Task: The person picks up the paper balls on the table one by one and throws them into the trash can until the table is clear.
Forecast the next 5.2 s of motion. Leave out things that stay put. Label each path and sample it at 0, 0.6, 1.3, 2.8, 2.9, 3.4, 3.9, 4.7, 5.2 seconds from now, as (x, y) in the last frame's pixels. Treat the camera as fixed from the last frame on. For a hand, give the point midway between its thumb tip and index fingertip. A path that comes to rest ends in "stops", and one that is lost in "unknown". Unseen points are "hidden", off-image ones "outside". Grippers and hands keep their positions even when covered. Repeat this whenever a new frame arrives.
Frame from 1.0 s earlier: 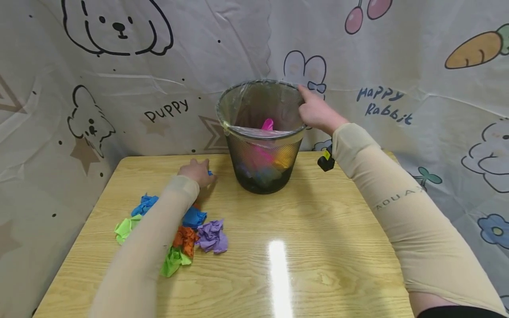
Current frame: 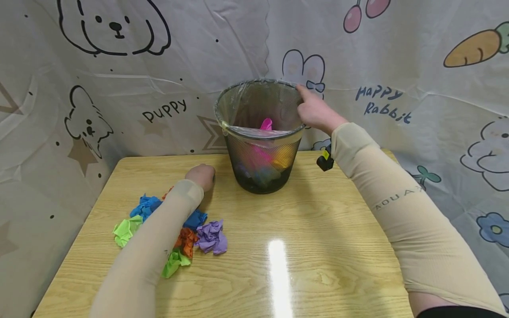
blue crumpled paper ball: (210, 174) (207, 173) (180, 143) (236, 91) (242, 93) (251, 106) (254, 115) hidden hidden
left hand: (207, 179) (204, 170) (181, 144) (237, 94) (243, 96) (251, 109) (251, 111) (245, 90) (208, 88)

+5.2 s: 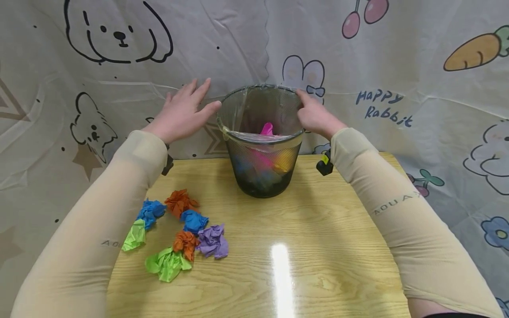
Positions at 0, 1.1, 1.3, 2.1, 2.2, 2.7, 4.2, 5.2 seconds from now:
orange crumpled paper ball: (181, 202) (181, 202) (181, 202) (184, 205) (184, 206) (187, 205) (181, 184) (180, 131)
left hand: (209, 93) (186, 159) (186, 173) (186, 203) (186, 203) (190, 203) (181, 181) (182, 129)

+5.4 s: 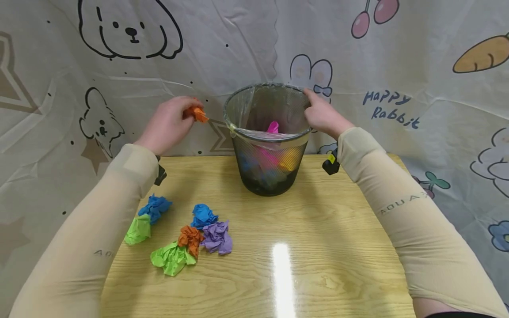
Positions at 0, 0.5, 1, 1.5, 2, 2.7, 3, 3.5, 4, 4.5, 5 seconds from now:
orange crumpled paper ball: (198, 115) (218, 95) (243, 97) (256, 104) (258, 106) hidden hidden hidden hidden hidden hidden
left hand: (196, 113) (217, 96) (238, 96) (250, 104) (252, 107) (257, 99) (256, 96) (242, 90) unknown

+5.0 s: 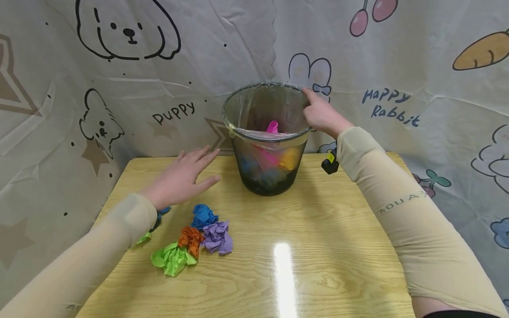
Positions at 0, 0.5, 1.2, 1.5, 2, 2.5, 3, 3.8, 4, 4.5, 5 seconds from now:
purple crumpled paper ball: (217, 238) (217, 238) (217, 238) (222, 244) (224, 244) (228, 248) (229, 250) (230, 221) (230, 209) (229, 173) (231, 132)
left hand: (215, 164) (230, 196) (228, 233) (226, 240) (223, 241) (224, 242) (226, 241) (225, 216) (225, 205) (222, 171) (224, 133)

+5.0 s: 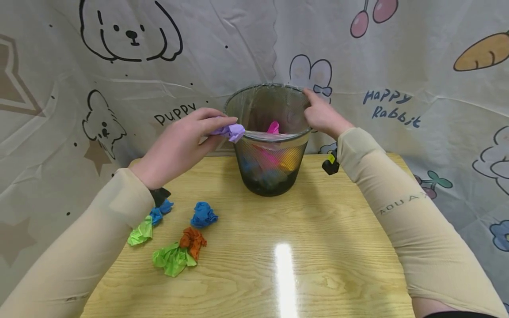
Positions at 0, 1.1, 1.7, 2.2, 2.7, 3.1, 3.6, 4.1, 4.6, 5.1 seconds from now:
purple crumpled paper ball: (231, 133) (259, 103) (265, 107) hidden hidden hidden hidden hidden hidden hidden
left hand: (225, 133) (254, 104) (260, 108) (263, 107) (259, 101) (242, 104) (221, 109) (207, 131) (209, 169) (213, 191)

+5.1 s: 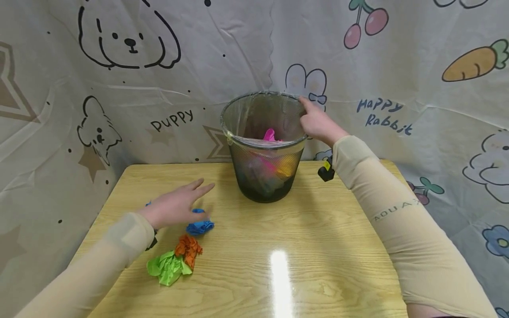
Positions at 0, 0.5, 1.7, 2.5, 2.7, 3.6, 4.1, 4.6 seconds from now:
blue crumpled paper ball: (200, 224) (204, 221) (207, 223) (201, 210) (196, 199) (184, 144) (196, 112) (226, 101)
left hand: (210, 197) (210, 212) (208, 225) (202, 209) (199, 199) (186, 142) (200, 110) (227, 100)

